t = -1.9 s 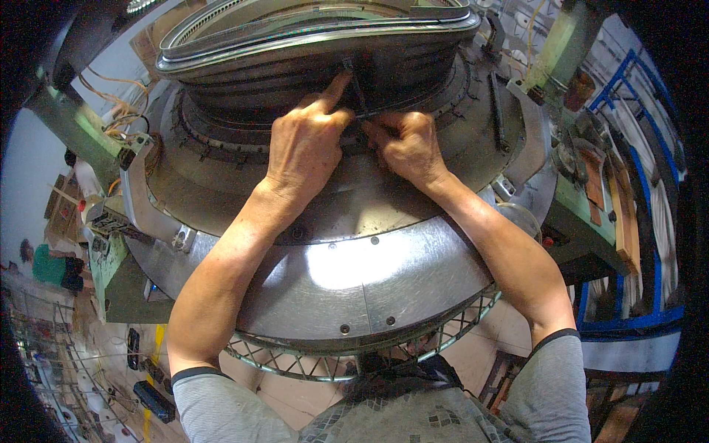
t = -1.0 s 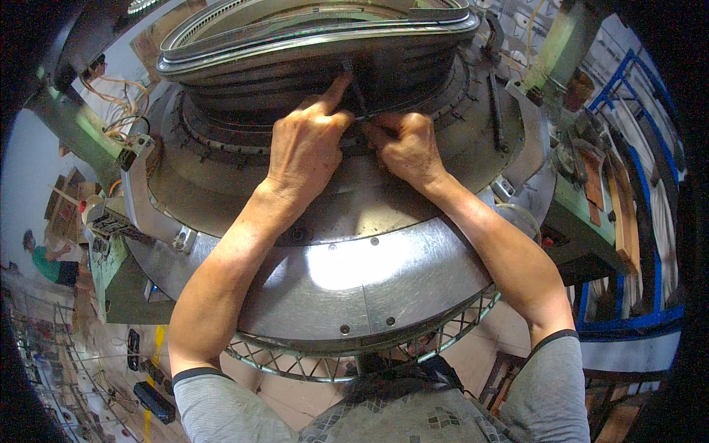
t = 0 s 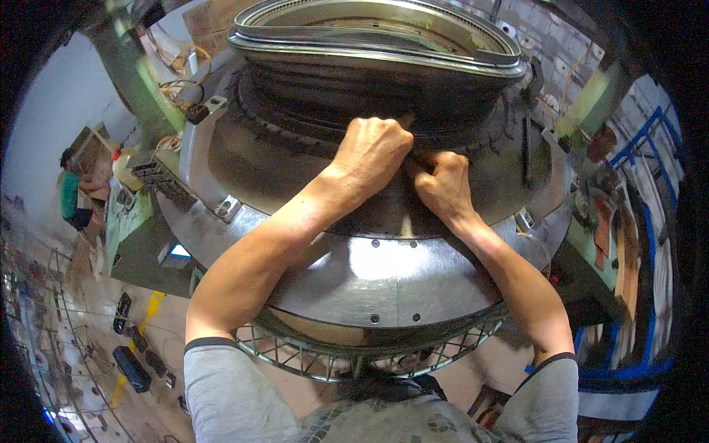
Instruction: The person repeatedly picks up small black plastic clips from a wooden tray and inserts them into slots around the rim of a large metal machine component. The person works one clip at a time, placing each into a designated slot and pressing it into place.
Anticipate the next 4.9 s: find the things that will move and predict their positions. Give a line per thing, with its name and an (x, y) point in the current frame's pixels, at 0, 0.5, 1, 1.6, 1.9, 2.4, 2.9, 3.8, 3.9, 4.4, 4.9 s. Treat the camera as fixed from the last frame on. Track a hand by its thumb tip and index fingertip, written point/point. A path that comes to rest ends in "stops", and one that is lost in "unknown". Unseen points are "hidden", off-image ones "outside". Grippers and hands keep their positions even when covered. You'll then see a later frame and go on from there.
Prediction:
left hand: (391, 143)/(387, 147) (382, 126)/(401, 84) (379, 124)/(396, 107) (399, 124)/(398, 118) (400, 131)/(399, 126) (397, 129)/(398, 121) (397, 129)/(399, 123) (394, 129)/(396, 125) (390, 130)/(395, 127) (386, 137)/(394, 133) (384, 137)/(390, 137)
right hand: (420, 164)/(421, 162) (411, 111)/(419, 112) (416, 112)/(407, 106) (406, 159)/(402, 160) (410, 168)/(407, 170) (409, 163)/(407, 170) (409, 163)/(406, 168) (425, 148)/(425, 143) (425, 148)/(425, 143) (426, 149)/(426, 146) (425, 149)/(426, 150)

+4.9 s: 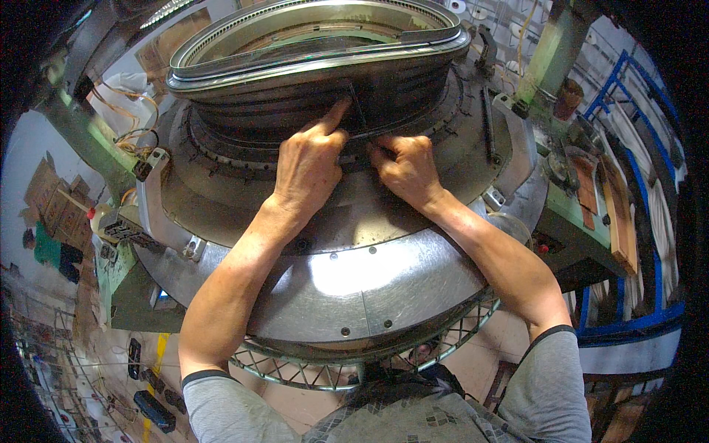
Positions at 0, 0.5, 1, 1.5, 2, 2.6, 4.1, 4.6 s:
left hand: (327, 147)/(334, 145) (327, 153)/(335, 146) (322, 153)/(333, 140) (316, 144)/(325, 134) (316, 138)/(326, 129) (313, 123)/(324, 117) (330, 152)/(349, 118) (427, 222)/(442, 179)
right hand: (372, 148)/(374, 149) (374, 148)/(375, 152) (370, 156)/(372, 154) (352, 115)/(357, 114) (355, 112)/(366, 105) (353, 98)/(343, 94) (622, 226)/(627, 225) (567, 217)/(567, 211)

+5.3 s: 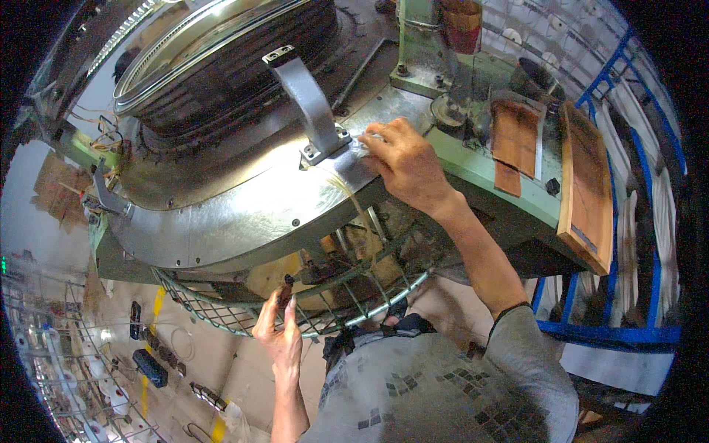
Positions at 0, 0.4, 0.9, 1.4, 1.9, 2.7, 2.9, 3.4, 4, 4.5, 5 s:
shallow wooden tray: (586, 186) (586, 186) (586, 186) (586, 186) (586, 186) (586, 186) (586, 186) (586, 186) (585, 180) (568, 171) (571, 213)
bunch of thin metal needles: (286, 290) (296, 296) (308, 272) (329, 304) (310, 351) (379, 350) (387, 350) (393, 354) (381, 355) (386, 351) (386, 342)
left hand: (290, 303)/(280, 290) (305, 297)/(294, 285) (321, 292)/(308, 274) (327, 301)/(322, 292) (318, 350)/(309, 337) (384, 355)/(381, 339) (394, 362)/(390, 339) (402, 362)/(396, 344) (388, 363)/(384, 351) (394, 358)/(393, 346) (387, 350)/(392, 337)
right hand: (372, 160)/(368, 140) (380, 192)/(372, 178) (343, 283)/(342, 278) (343, 319)/(343, 312) (326, 362)/(325, 355) (391, 353)/(392, 347) (398, 352)/(396, 345) (566, 255)/(576, 251) (560, 215)/(565, 214) (592, 223)/(593, 226) (597, 277)/(585, 274)

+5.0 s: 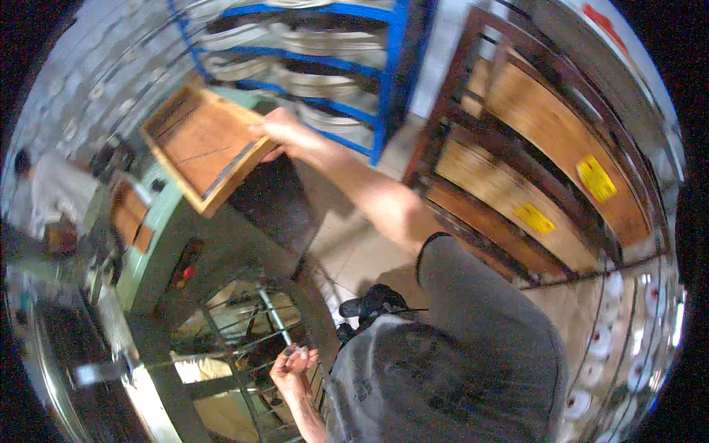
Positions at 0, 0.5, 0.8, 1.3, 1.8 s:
shallow wooden tray: (206, 144) (397, 203) (469, 217) (501, 195) hidden
bunch of thin metal needles: (297, 352) (329, 347) (345, 328) (364, 308) hidden
left hand: (304, 352)/(294, 345) (334, 352)/(328, 346) (350, 333)/(346, 327) (362, 310)/(363, 308) (370, 310)/(370, 302)
right hand: (250, 124)/(254, 135) (461, 245)/(456, 248) (500, 265)/(495, 265) (522, 216)/(515, 219) (513, 190)/(509, 190)

